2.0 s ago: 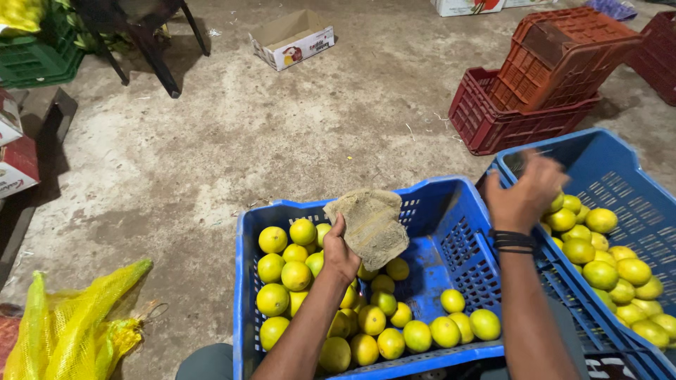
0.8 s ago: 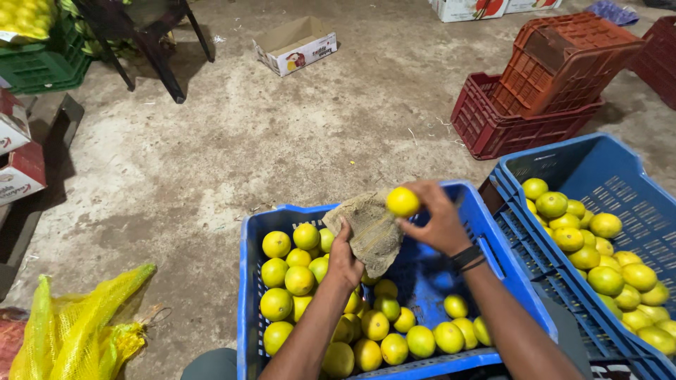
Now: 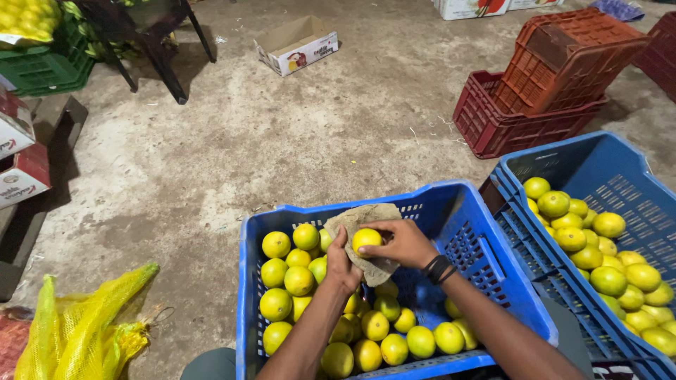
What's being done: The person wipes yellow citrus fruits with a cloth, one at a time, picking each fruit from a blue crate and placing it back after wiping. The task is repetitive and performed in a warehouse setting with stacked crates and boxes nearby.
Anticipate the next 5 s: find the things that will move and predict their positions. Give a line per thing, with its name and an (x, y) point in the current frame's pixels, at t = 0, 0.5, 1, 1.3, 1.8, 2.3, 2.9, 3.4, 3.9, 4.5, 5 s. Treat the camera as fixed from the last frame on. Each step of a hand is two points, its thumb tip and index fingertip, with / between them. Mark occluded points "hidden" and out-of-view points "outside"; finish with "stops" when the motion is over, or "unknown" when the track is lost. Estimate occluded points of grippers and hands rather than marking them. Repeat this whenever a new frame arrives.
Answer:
yellow citrus fruit: (367, 242) (363, 222) (377, 224) (370, 243) (370, 244) (370, 231) (374, 230) (371, 243) (367, 247) (374, 231) (368, 243)
right hand: (365, 251)/(361, 226) (365, 235)/(366, 208) (371, 227)/(379, 209) (371, 256)/(367, 229) (371, 257)/(364, 223) (370, 249)/(369, 213) (373, 246)/(371, 213) (376, 263)/(364, 225) (376, 265)/(364, 232) (368, 250)/(373, 217) (370, 261)/(363, 224)

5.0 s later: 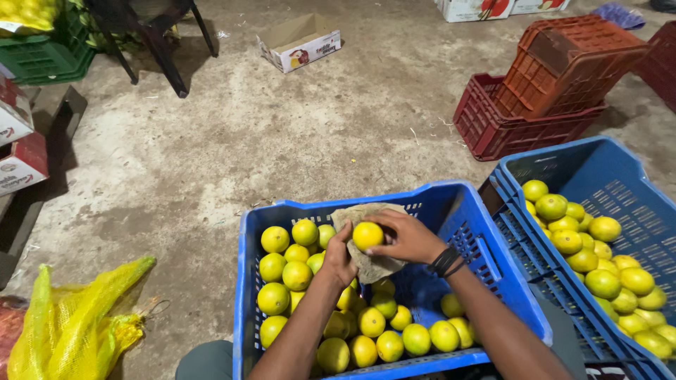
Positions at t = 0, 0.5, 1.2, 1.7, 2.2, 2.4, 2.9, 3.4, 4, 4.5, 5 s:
yellow citrus fruit: (368, 235) (367, 234) (372, 214) (376, 212) (369, 227) (375, 232) (372, 230) (372, 218) (373, 216) (365, 228) (368, 233)
left hand: (349, 220)/(373, 220) (347, 220)/(372, 220) (346, 219)/(371, 214) (345, 218)/(369, 213) (348, 218)/(371, 214) (352, 219)/(372, 219) (347, 219)/(370, 217) (343, 216)/(366, 213) stops
right hand: (368, 255)/(363, 218) (369, 251)/(363, 217) (372, 236)/(372, 203) (374, 235)/(373, 198) (368, 246)/(364, 213) (378, 247)/(373, 218) (373, 245)/(367, 211) (369, 238)/(369, 205) (369, 236)/(369, 201) (370, 245)/(362, 206) (366, 249)/(364, 215)

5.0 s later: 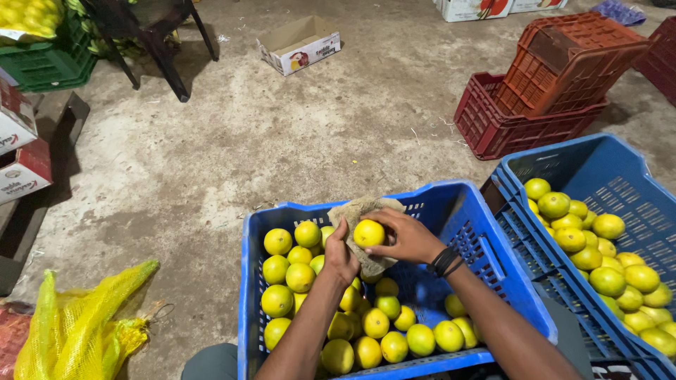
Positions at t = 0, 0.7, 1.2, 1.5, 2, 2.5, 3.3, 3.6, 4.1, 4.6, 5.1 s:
yellow citrus fruit: (369, 234) (371, 220) (375, 220) (371, 236) (369, 244) (372, 225) (465, 193) (558, 217) stops
right hand: (367, 251)/(364, 217) (368, 243)/(368, 208) (370, 242)/(369, 208) (376, 251)/(367, 222) (375, 260)/(364, 231) (375, 242)/(374, 211) (452, 208)/(458, 179) (470, 192)/(474, 183) (379, 295)/(383, 290) (398, 240)/(405, 227) (372, 232)/(376, 201)

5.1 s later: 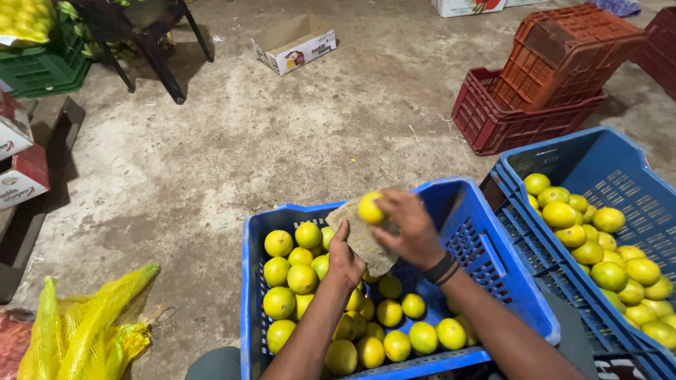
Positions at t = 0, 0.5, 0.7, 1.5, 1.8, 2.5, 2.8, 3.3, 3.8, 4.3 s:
yellow citrus fruit: (372, 208) (367, 238) (372, 240) (364, 235) (372, 221) (371, 233) (361, 230) (372, 232) (370, 231) (370, 239)
right hand: (374, 233)/(378, 201) (372, 256)/(365, 224) (372, 239)/(369, 220) (361, 250)/(359, 219) (378, 218)/(377, 203) (363, 244)/(364, 219) (365, 240)/(362, 212) (374, 236)/(371, 212) (373, 233)/(372, 209) (367, 242)/(364, 221)

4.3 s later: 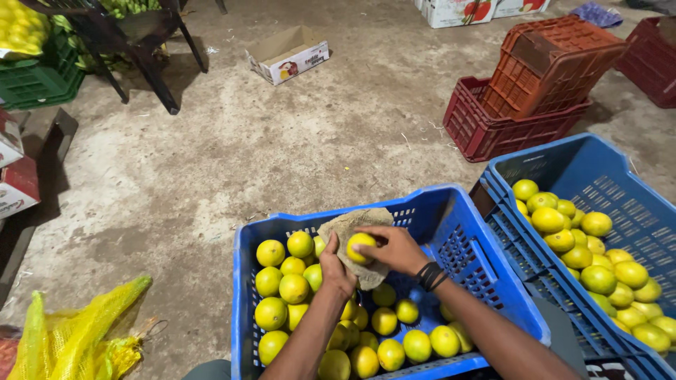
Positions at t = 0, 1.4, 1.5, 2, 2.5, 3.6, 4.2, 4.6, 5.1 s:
beige wiping cloth: (356, 239) (362, 248) (366, 247) (364, 245) (364, 248) (362, 253) (360, 249) (361, 247) (365, 244)
yellow citrus fruit: (361, 247) (367, 247) (368, 255) (360, 252) (362, 249) (364, 237) (364, 231) (366, 231) (361, 247)
left hand: (333, 231)/(355, 225) (344, 235)/(368, 231) (347, 235)/(370, 233) (342, 231)/(369, 231) (344, 233)/(368, 230) stops
right hand: (359, 250)/(356, 230) (363, 262)/(361, 231) (359, 262)/(360, 244) (361, 253)/(361, 245) (363, 246)/(368, 242) (363, 258)/(363, 221) (367, 250)/(364, 211) (366, 252)/(358, 218) (363, 259)/(359, 229)

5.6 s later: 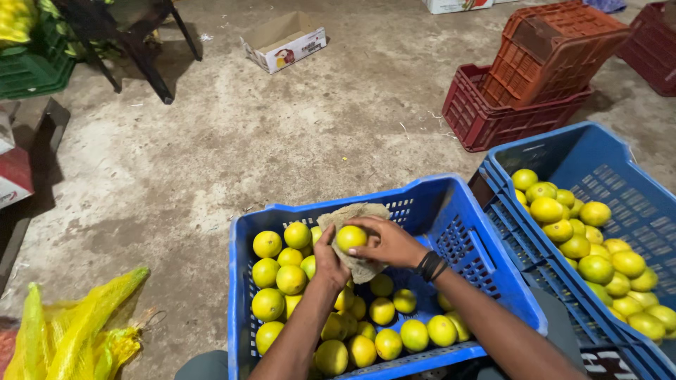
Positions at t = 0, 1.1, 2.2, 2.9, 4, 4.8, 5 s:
beige wiping cloth: (354, 236) (353, 229) (351, 234) (356, 225) (349, 216) (351, 229) (348, 226)
yellow citrus fruit: (352, 240) (355, 239) (364, 230) (468, 161) hidden hidden hidden
yellow citrus fruit: hidden hidden hidden hidden hidden (368, 205) (352, 226)
left hand: (334, 223)/(356, 218) (330, 216)/(352, 210) (329, 217)/(349, 209) (322, 214)/(345, 204) (310, 212)/(331, 199) (324, 216)/(344, 205) (321, 216)/(343, 206)
right hand: (355, 255)/(348, 226) (356, 256)/(351, 227) (357, 245)/(365, 210) (455, 174)/(475, 145) (362, 267)/(356, 237) (365, 226)/(369, 191) (356, 244)/(353, 210)

